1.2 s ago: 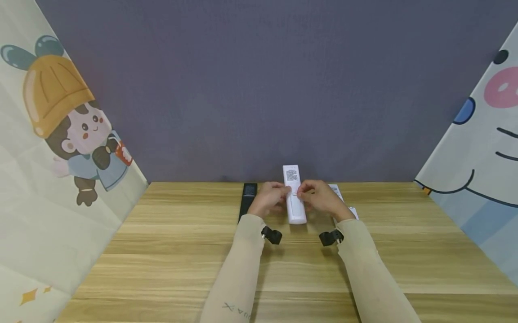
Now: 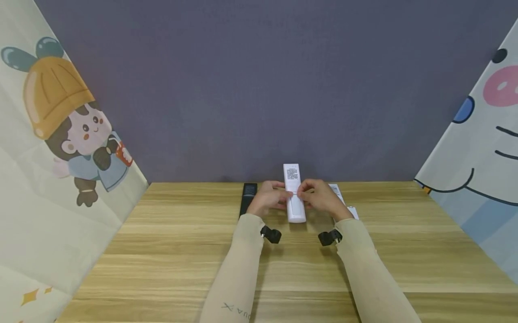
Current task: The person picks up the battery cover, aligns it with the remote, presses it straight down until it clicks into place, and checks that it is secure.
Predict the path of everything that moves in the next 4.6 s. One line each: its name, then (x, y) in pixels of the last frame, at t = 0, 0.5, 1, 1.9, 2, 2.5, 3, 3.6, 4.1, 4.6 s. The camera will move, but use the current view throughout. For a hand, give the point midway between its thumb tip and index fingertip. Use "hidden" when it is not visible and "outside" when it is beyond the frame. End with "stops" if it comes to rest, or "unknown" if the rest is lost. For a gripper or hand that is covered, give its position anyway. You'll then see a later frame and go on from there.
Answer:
white remote control: (295, 193) (295, 193) (295, 193) (296, 194) (296, 194) (295, 196) (294, 197) (294, 200) stops
left hand: (293, 191) (293, 190) (292, 188) (293, 189) (292, 189) (292, 190) (291, 194) (292, 197) (291, 199) (293, 203)

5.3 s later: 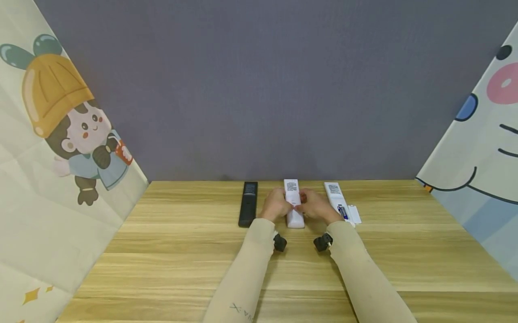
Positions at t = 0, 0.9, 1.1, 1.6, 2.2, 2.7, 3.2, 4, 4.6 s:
left hand: (293, 205) (292, 206) (292, 201) (292, 201) (293, 201) (297, 197) (321, 195) (337, 207) (341, 202)
right hand: (299, 202) (300, 203) (300, 203) (300, 202) (300, 202) (310, 200) (346, 190) (358, 206) (359, 211)

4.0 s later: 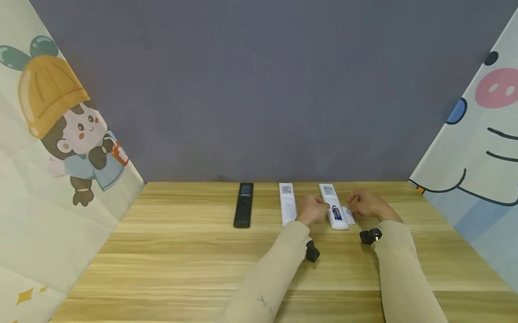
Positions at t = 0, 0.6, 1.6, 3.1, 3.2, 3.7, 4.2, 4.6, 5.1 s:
white battery cover: (349, 215) (349, 215) (349, 215) (351, 215) (351, 214) (353, 209) (352, 204) (351, 201) (350, 200)
left hand: (331, 208) (335, 203) (339, 206) (333, 203) (333, 202) (333, 199) (332, 197) (334, 195) (334, 191)
right hand: (352, 207) (353, 212) (355, 213) (356, 211) (356, 211) (359, 204) (357, 198) (357, 196) (356, 193)

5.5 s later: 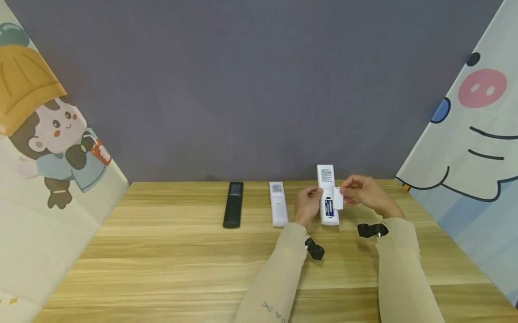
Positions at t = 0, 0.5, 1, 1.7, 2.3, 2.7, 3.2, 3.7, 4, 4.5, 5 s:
white battery cover: (338, 198) (334, 201) (331, 206) stops
right hand: (344, 192) (342, 195) (339, 199) (337, 202) (336, 202) (335, 202) (336, 201) (336, 194) (336, 188) stops

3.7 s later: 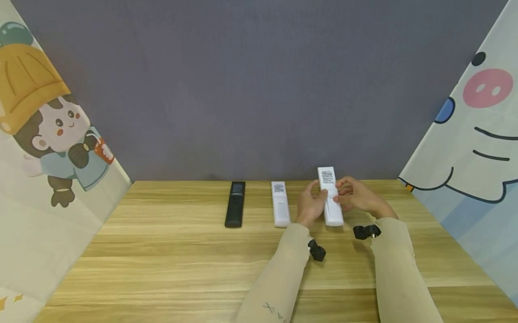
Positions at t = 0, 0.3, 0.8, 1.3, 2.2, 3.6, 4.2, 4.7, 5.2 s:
left hand: (327, 185) (331, 188) (331, 189) (331, 189) (331, 190) (331, 197) (333, 206) stops

